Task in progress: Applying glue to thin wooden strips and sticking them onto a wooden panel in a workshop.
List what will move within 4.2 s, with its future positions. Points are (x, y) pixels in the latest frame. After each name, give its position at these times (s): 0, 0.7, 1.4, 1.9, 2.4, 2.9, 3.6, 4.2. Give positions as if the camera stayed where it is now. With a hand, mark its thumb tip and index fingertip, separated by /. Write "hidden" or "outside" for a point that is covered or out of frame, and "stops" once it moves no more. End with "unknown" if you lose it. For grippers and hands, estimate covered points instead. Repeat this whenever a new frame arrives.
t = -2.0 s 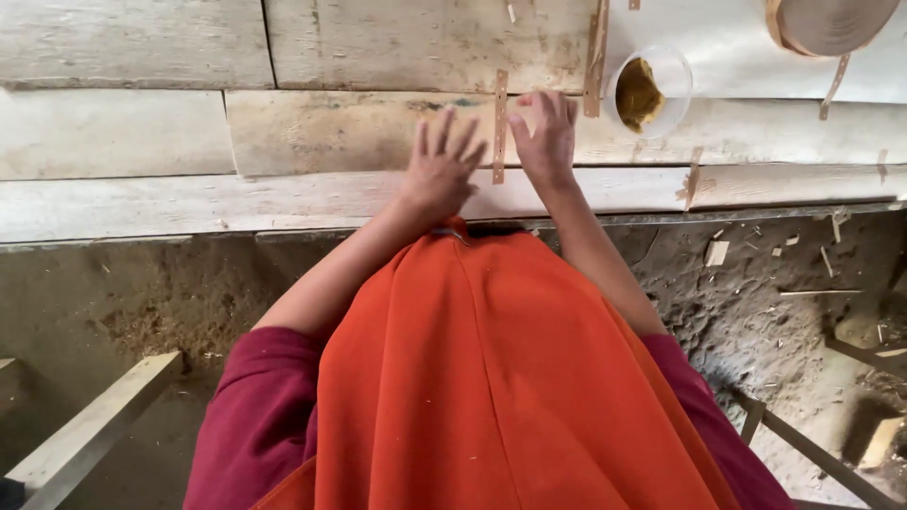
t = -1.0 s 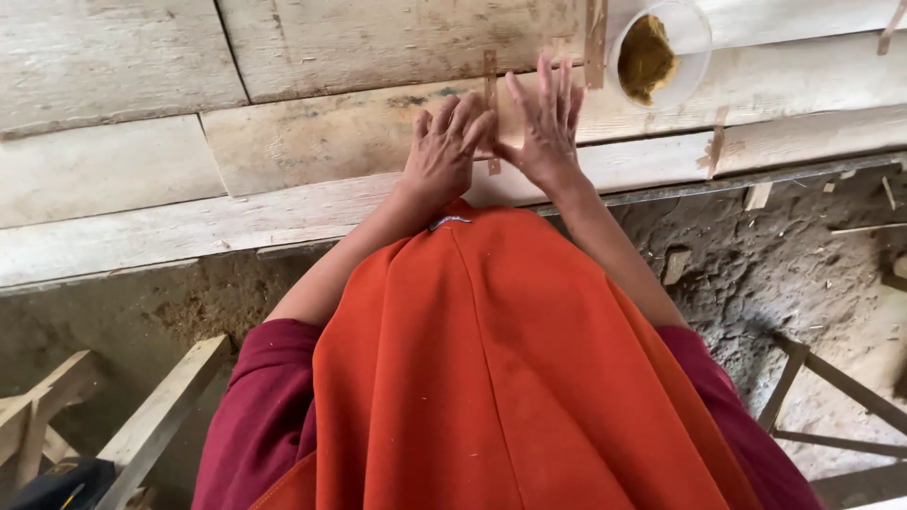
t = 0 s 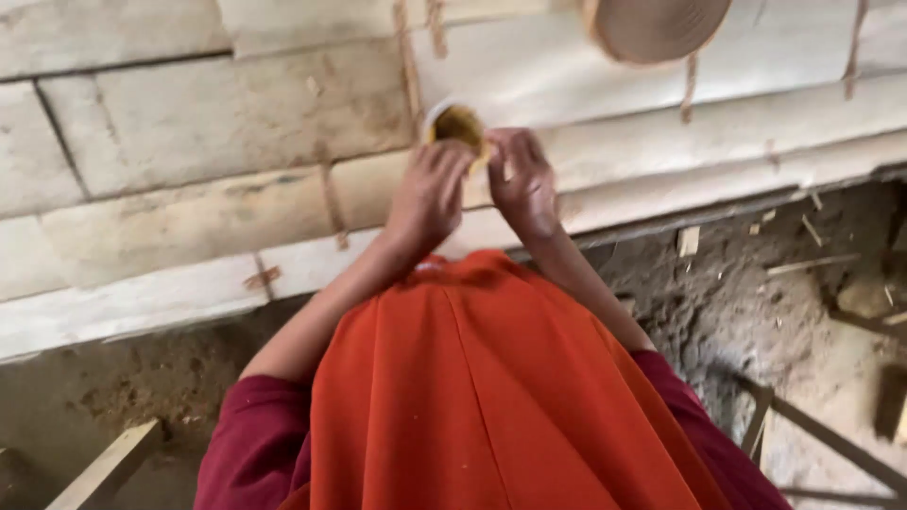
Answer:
clear plastic cup with yellow-brown glue: (455, 130) (429, 148) stops
long perforated brown tape strip: hidden (566, 11) (566, 76) (564, 25) (569, 53) (563, 59) (584, 108) (593, 118)
left hand: (455, 176)/(476, 160) (563, 102)/(548, 70) (471, 41)/(411, 7) (456, 52)/(449, 11) (434, 77)/(454, 19) (443, 73)/(444, 26) (602, 152)/(587, 61) (561, 126)/(553, 134)
right hand: (495, 149)/(484, 136) (571, 55)/(573, 56) (644, 9)/(645, 6) outside (697, 12)/(692, 5) (697, 23)/(693, 20) (651, 46)/(646, 31) (637, 110)/(633, 113)

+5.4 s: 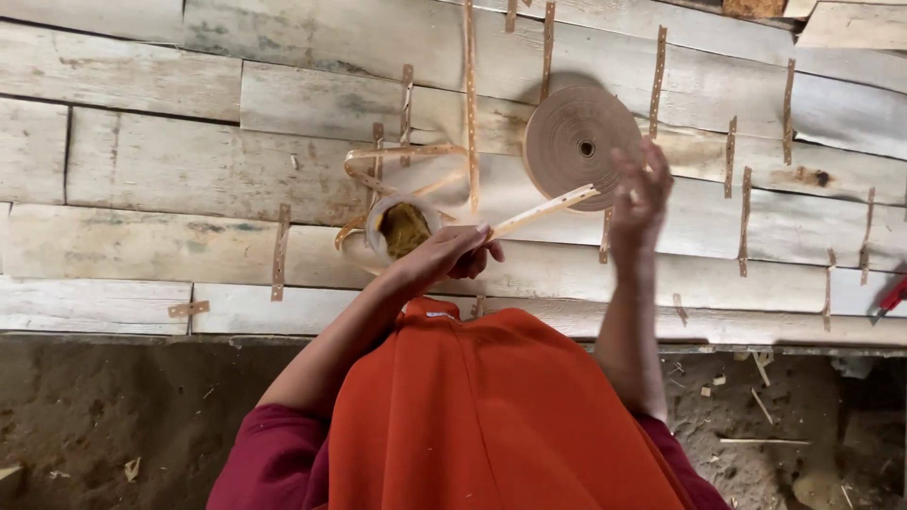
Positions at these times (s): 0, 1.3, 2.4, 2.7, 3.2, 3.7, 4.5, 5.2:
long perforated brown tape strip: (531, 215) (457, 204) (433, 186) (369, 232) (357, 246) (310, 260) (330, 300) (329, 302)
left hand: (484, 224)/(497, 260) (452, 243)/(478, 274) (400, 239)/(404, 263) (307, 268)/(329, 312) (367, 290)/(378, 280) (264, 281)/(246, 250) (270, 281)/(264, 253) (287, 296)/(285, 264)
right hand: (628, 188)/(613, 151) (454, 221)/(461, 220) (443, 250)/(415, 216) (441, 259)/(410, 217) (333, 202)/(335, 158) (298, 252)/(304, 255) (303, 276)/(310, 278) (300, 277)/(308, 282)

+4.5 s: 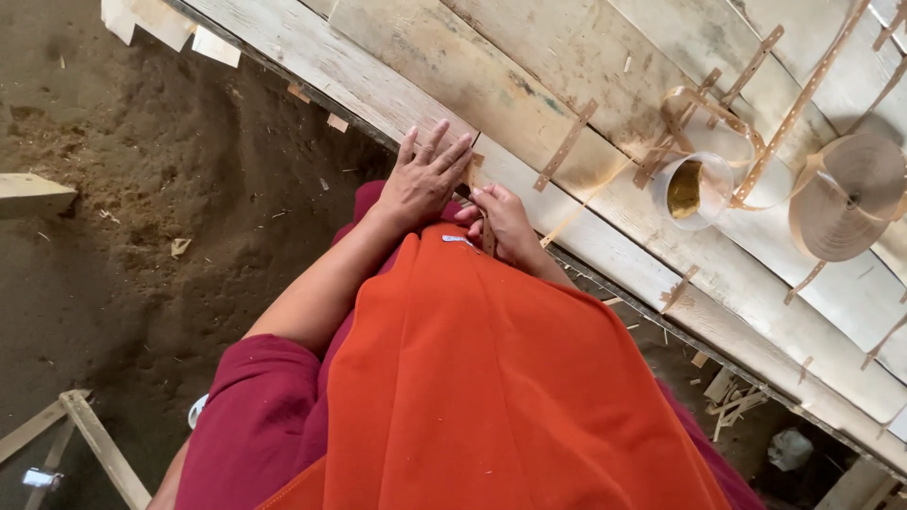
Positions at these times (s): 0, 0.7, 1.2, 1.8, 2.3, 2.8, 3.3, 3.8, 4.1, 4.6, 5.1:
long perforated brown tape strip: (486, 227) (486, 229) (504, 207) (542, 174) (537, 143) (485, 144) (465, 172) (462, 173) (459, 176) (516, 231) (518, 230)
left hand: (459, 181)/(472, 151) (456, 200)/(471, 170) (450, 206)/(471, 177) (530, 117)/(526, 118) (533, 122)/(527, 123) (491, 107)/(489, 107) (481, 138)/(478, 137) (479, 144)/(473, 137) (479, 143)/(476, 126) (468, 165)/(483, 144) (466, 179)/(484, 146)
right hand: (478, 190)/(477, 194) (476, 190)/(475, 197) (499, 196)/(501, 201) (530, 140)/(531, 149) (538, 134)/(530, 150) (480, 167)/(476, 175) (456, 196)/(449, 206) (444, 192)/(437, 200) stops

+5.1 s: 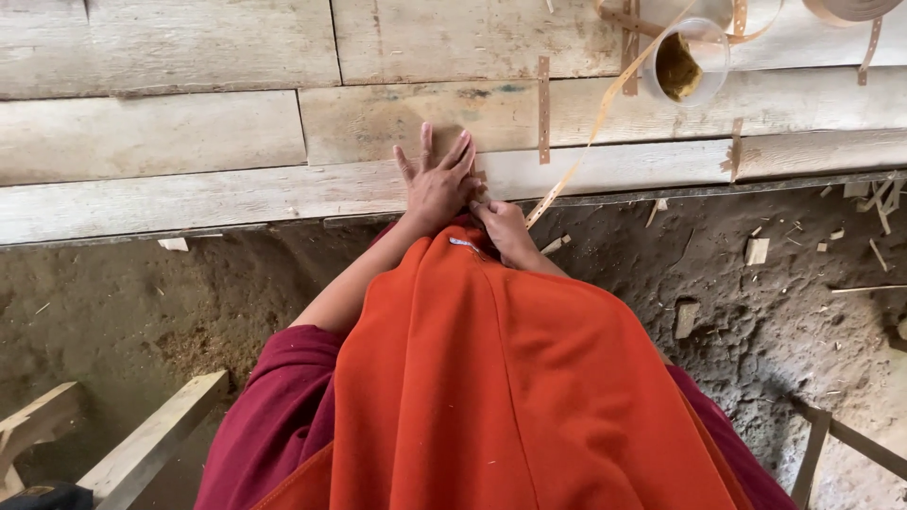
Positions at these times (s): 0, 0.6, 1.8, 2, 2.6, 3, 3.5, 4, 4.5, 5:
long perforated brown tape strip: (551, 194) (548, 185) (591, 203) (590, 199) (611, 188) (619, 128) (668, 102) (668, 99) (709, 63) (616, 66)
left hand: (477, 183)/(474, 147) (480, 198)/(474, 142) (478, 205)/(460, 135) (480, 204)/(459, 137) (467, 179)/(471, 129) (611, 148)/(616, 132) (611, 136)/(601, 154) (650, 109)/(651, 98) (664, 102)/(684, 72) (639, 30)/outside
right hand: (474, 207)/(472, 218) (474, 204)/(479, 211) (461, 139)/(504, 121) (462, 146)/(501, 121) (489, 197)/(496, 168) (644, 107)/(645, 89) (748, 64)/(741, 61) (681, 111)/(685, 87) (624, 139)/(639, 100) (624, 143)/(638, 94)

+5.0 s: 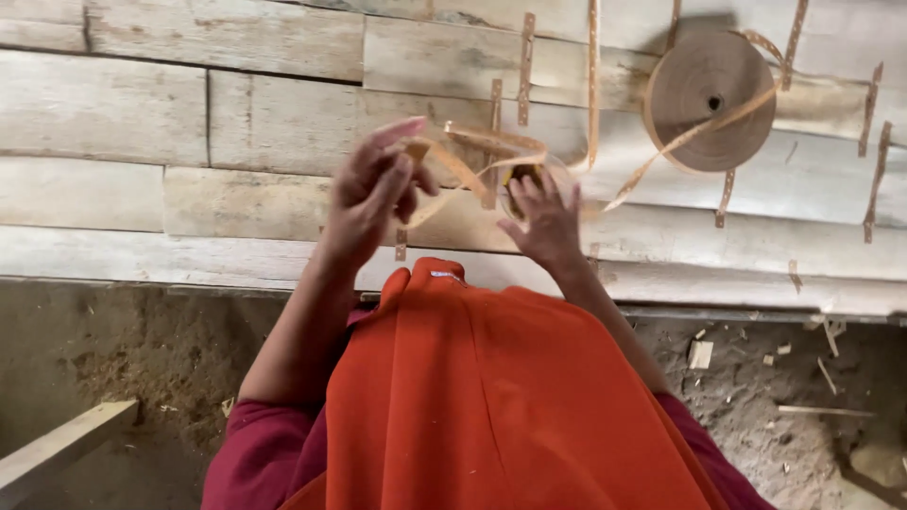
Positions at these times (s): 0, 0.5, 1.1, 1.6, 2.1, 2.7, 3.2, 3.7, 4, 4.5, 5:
long perforated brown tape strip: (453, 166) (426, 180) (371, 108) (359, 70) (357, 59) (369, 56) (370, 68) (365, 69) (366, 76) (366, 92) (371, 104)
left hand: (404, 160)/(418, 121) (425, 220)/(410, 163) (343, 63)/(350, 63) (353, 33)/(344, 26) (351, 29)/(343, 19) outside (380, 19)/outside (375, 24)/(381, 4) (384, 41)/(384, 4) (379, 64)/(384, 8) (381, 73)/(387, 32)
right hand: (498, 222)/(511, 180) (450, 118)/(463, 86) (381, 134)/(390, 124) (359, 89)/(363, 88) (358, 79)/(365, 80) (362, 90)/(361, 92) (360, 94)/(359, 98) stops

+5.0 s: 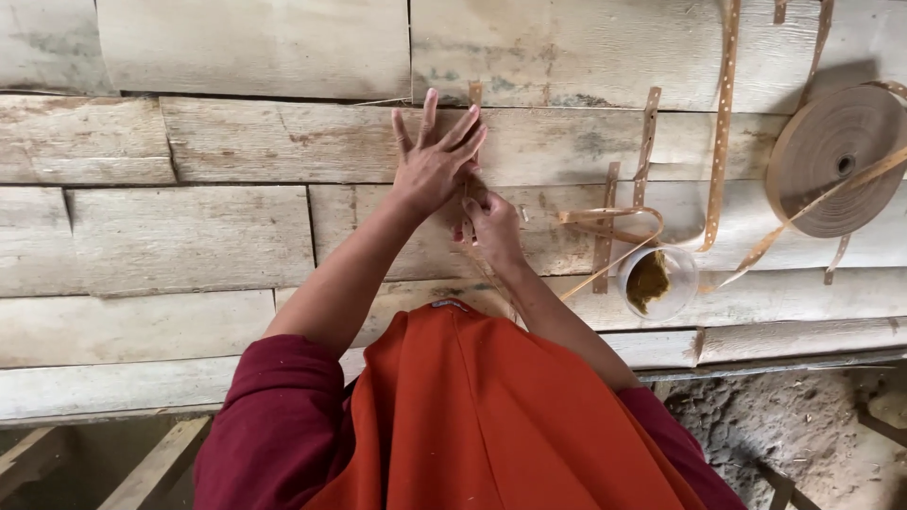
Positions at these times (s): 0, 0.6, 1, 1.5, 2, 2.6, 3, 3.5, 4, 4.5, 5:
clear plastic cup with yellow-brown glue: (658, 280) (658, 280) (658, 280) (658, 280) (658, 280) (658, 280) (658, 280) (658, 280) (650, 283) (509, 275) (474, 309)
long perforated brown tape strip: (472, 205) (474, 211) (473, 210) (605, 212) (626, 215) (613, 227) (616, 232) (630, 301) (642, 272) (620, 274) (601, 315)
left hand: (477, 165)/(485, 122) (476, 187)/(484, 121) (480, 201)/(485, 120) (476, 203)/(477, 113) (489, 207)/(471, 110) (482, 207)/(484, 109) (489, 218)/(490, 108) (547, 236)/(553, 220) (619, 272)/(610, 255) (474, 283)/(449, 252) (474, 311)/(448, 245)
right hand: (464, 201)/(460, 203) (466, 208)/(464, 218) (469, 211)/(465, 218) (501, 129)/(533, 124) (480, 79)/(528, 55) (464, 170)/(508, 139) (462, 198)/(510, 162) (538, 253)/(550, 255) (630, 316)/(645, 313) (623, 293)/(630, 280) (482, 312)/(469, 297)

